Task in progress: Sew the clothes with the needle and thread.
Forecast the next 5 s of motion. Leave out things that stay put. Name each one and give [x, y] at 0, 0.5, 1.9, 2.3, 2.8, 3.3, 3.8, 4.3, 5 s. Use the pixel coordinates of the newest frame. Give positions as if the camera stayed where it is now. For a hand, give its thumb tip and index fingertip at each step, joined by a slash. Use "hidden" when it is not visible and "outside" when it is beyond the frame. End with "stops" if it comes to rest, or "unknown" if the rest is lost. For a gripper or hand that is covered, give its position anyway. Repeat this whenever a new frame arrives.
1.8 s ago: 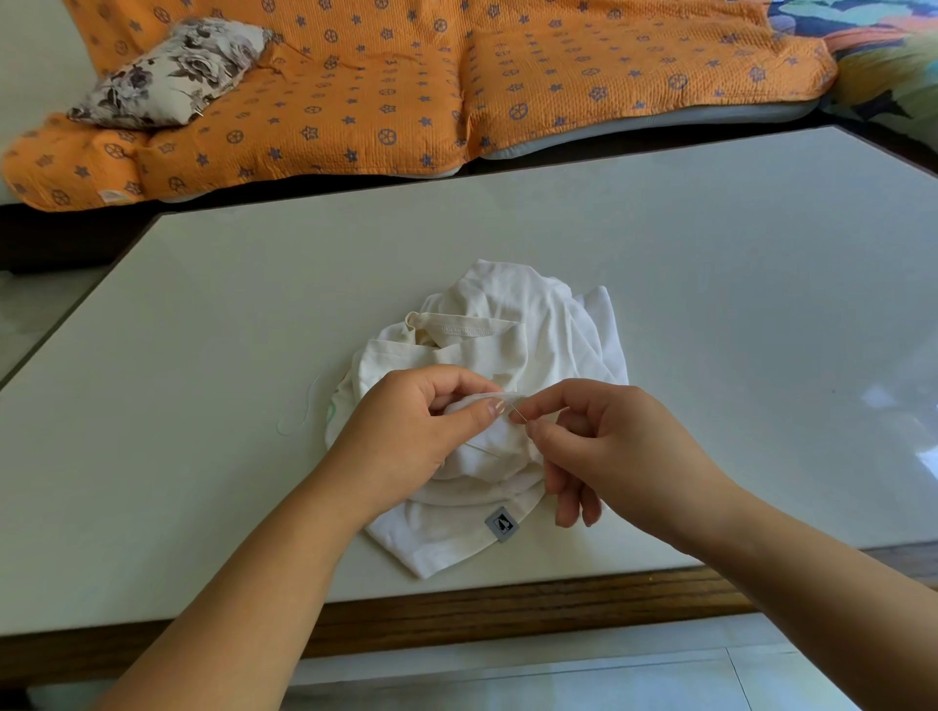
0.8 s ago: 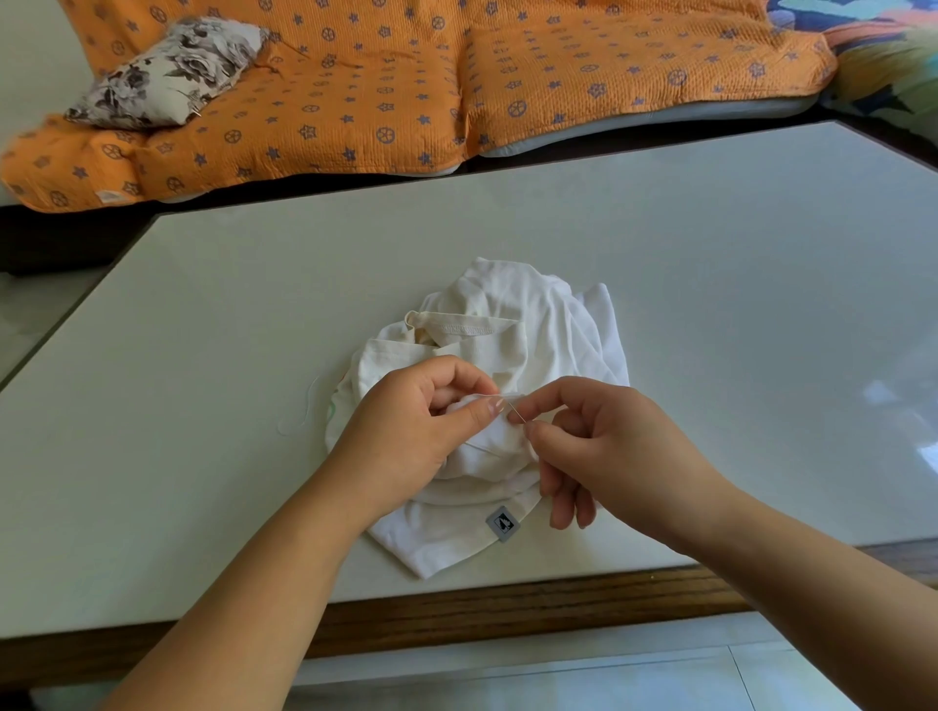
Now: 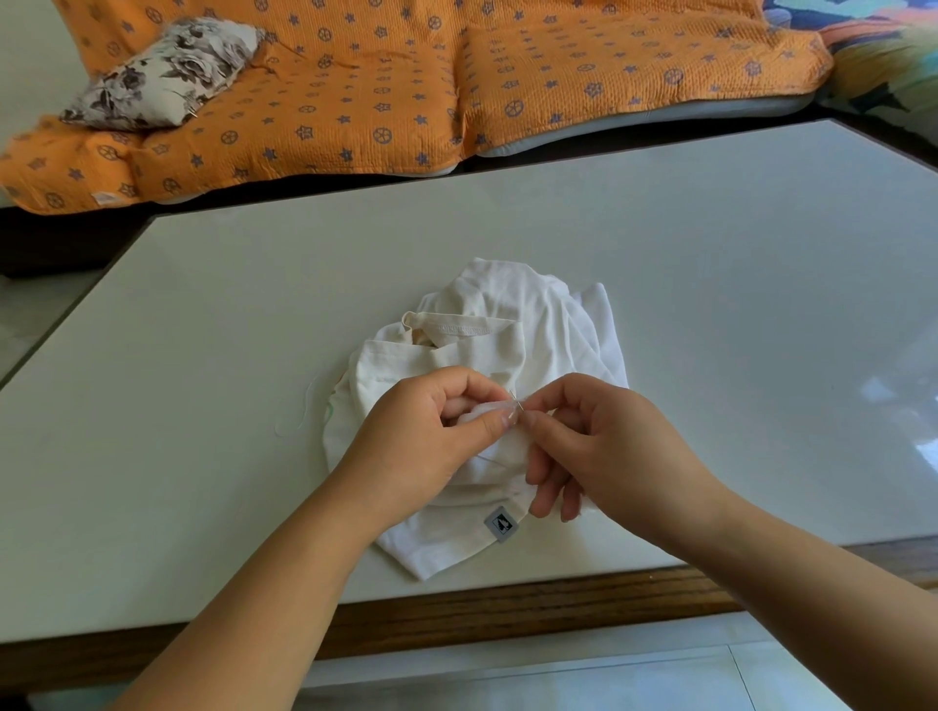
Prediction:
sewing needle with white thread: [519, 409] [526, 394] [540, 394] [572, 378] [545, 399] [536, 420] [535, 422] [521, 429] [511, 416]
left hand: [513, 410]/[515, 404] [517, 425]/[540, 410] [522, 422]/[529, 416] [504, 411]/[509, 414] [507, 412]/[513, 406] [502, 410]/[508, 409] [498, 409]/[505, 409] [512, 418]/[520, 418] [519, 417]/[529, 417]
right hand: [525, 413]/[521, 430] [530, 407]/[523, 410] [549, 387]/[549, 400] [572, 371]/[575, 392] [561, 396]/[542, 408] [554, 410]/[539, 426] [553, 412]/[538, 428] [535, 424]/[526, 437] [520, 421]/[503, 425]

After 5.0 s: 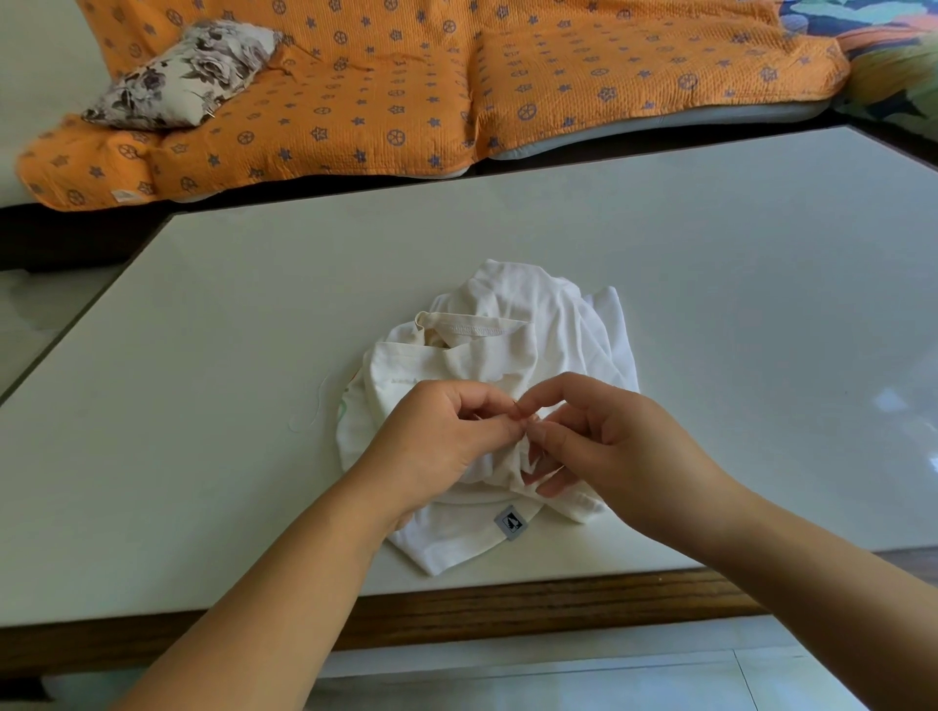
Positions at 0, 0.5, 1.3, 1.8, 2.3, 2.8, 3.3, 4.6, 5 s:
sewing needle with white thread: [523, 416] [640, 318] [646, 302] [519, 408] [514, 413] [522, 402] [531, 392] [615, 307] [559, 384]
left hand: [531, 417]/[540, 418] [504, 389]/[509, 395] [499, 394]/[506, 398] [497, 394]/[505, 392] [494, 395]/[502, 393] [516, 405]/[523, 405] [531, 416]/[547, 403] [529, 422]/[540, 417] [521, 426]/[521, 417]
right hand: [532, 421]/[515, 424] [630, 329]/[624, 326] [635, 316]/[622, 318] [528, 412]/[518, 430] [530, 419]/[515, 428] [530, 404]/[527, 426] [534, 394]/[530, 400] [628, 312]/[619, 319] [565, 387]/[566, 399]

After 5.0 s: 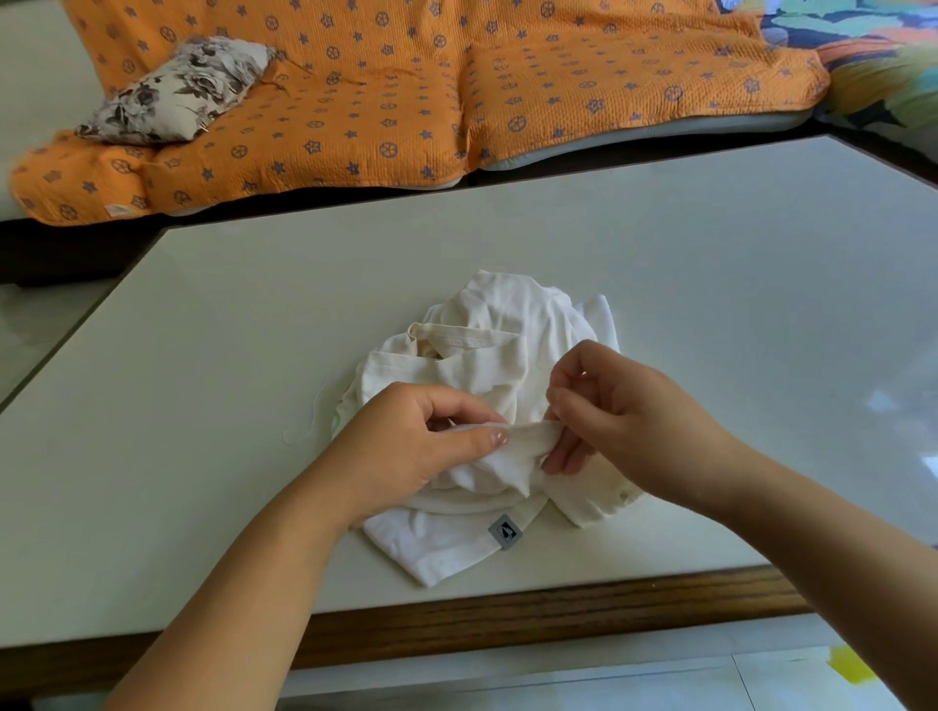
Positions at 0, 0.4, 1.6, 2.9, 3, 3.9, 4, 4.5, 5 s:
sewing needle with white thread: [550, 393] [593, 372] [542, 413] [531, 427] [524, 430] [577, 340] [597, 325] [682, 314] [526, 403]
left hand: [513, 435]/[513, 426] [509, 428]/[494, 435] [511, 418]/[517, 412] [508, 416]/[516, 420] [516, 422]/[522, 425] [500, 408]/[506, 414] [495, 405]/[502, 414] [490, 402]/[494, 413] [494, 404]/[500, 401]
right hand: [556, 396]/[557, 408] [597, 370]/[597, 385] [566, 416]/[548, 422] [559, 430]/[543, 435] [554, 431]/[538, 439] [586, 338]/[577, 352] [603, 329]/[590, 335] [669, 324]/[656, 322] [532, 404]/[528, 422]

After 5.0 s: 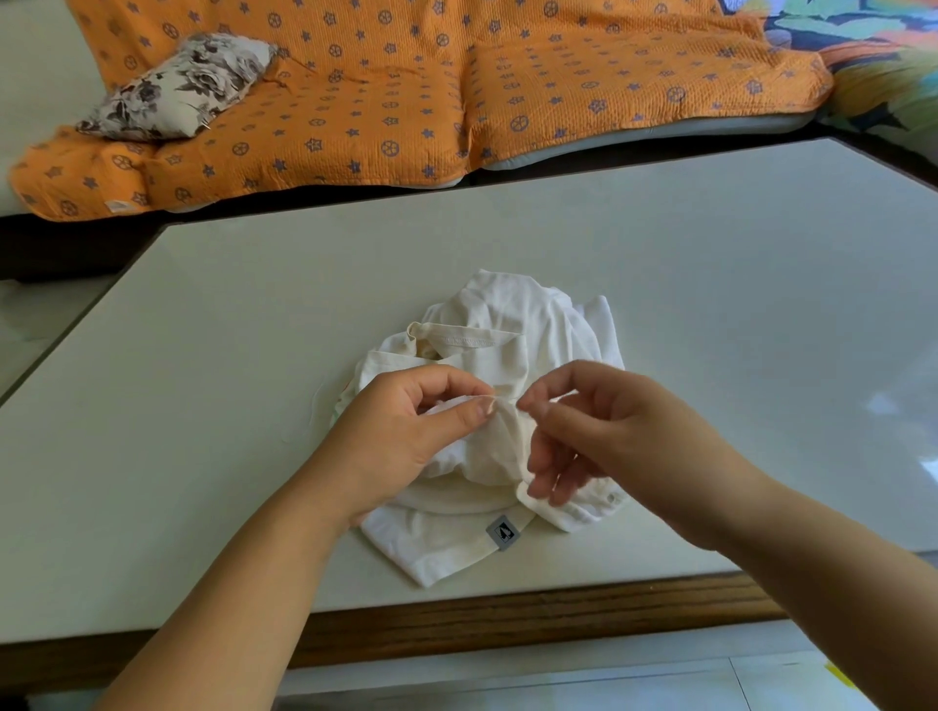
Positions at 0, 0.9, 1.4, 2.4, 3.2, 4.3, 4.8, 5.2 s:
sewing needle with white thread: [525, 403] [503, 421] [516, 407] [556, 371] [657, 303] [572, 379] [612, 372] [617, 366]
left hand: [492, 404]/[499, 401] [494, 408]/[492, 402] [509, 420]/[516, 406] [512, 419]/[523, 409] [514, 432]/[529, 425] [500, 410]/[506, 414] [551, 430]/[555, 421] [522, 414]/[524, 424]
right hand: [531, 404]/[527, 422] [520, 427]/[506, 437] [521, 415]/[523, 437] [549, 378]/[546, 390] [653, 306]/[639, 301] [580, 380]/[581, 398] [619, 367]/[618, 384] [624, 359]/[623, 377]

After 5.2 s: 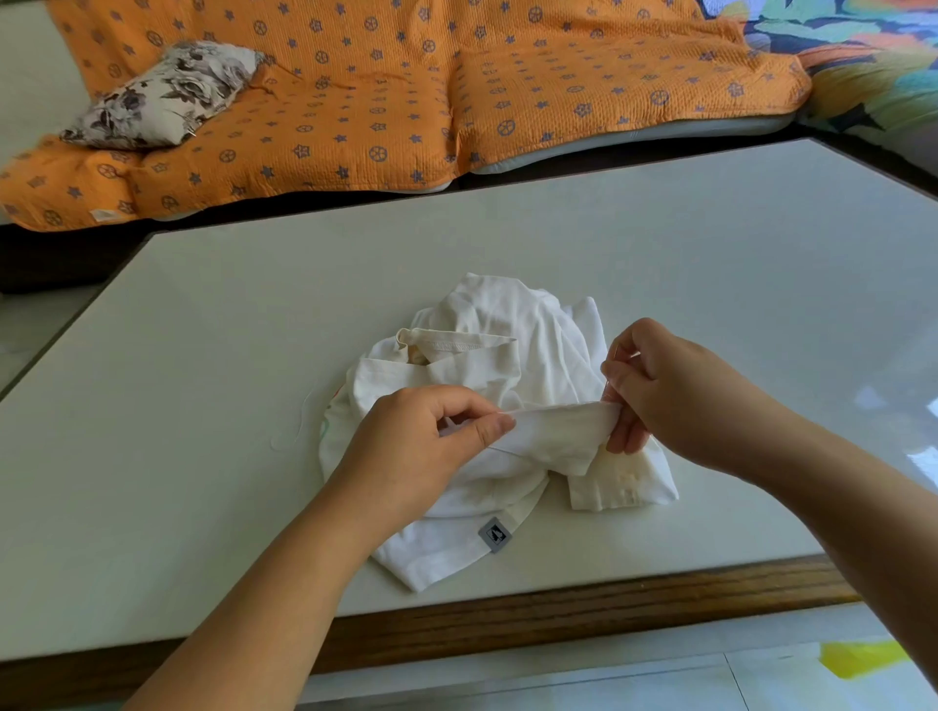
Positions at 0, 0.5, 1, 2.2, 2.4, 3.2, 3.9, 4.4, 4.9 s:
sewing needle with white thread: [604, 367] [599, 365] [539, 374] [529, 423] stops
right hand: [610, 360]/[609, 377] [604, 359]/[603, 377] [548, 382]/[542, 390] [554, 427]/[537, 436] [554, 427]/[537, 436] [536, 432]/[526, 442] [549, 431]/[536, 438] stops

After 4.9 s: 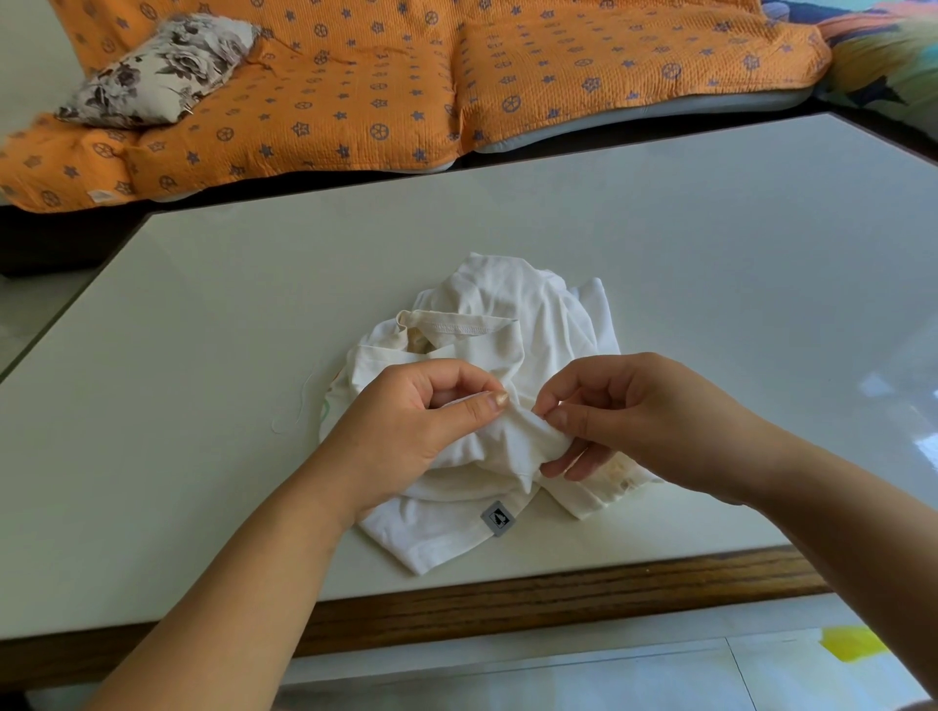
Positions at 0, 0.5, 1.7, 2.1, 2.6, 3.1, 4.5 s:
sewing needle with white thread: [531, 409] [523, 402] [677, 262] [594, 290] [510, 401] [504, 403] [608, 299]
left hand: [503, 398]/[512, 400] [515, 408]/[520, 416] [498, 395]/[507, 406] [499, 390]/[505, 393] [487, 382]/[493, 382] [486, 385]/[491, 382] [510, 403]/[526, 395]
right hand: [551, 415]/[537, 423] [537, 412]/[537, 418] [672, 265]/[655, 277] [595, 300]/[597, 314] [515, 413]/[509, 421] [514, 412]/[506, 419] [602, 307]/[588, 321]

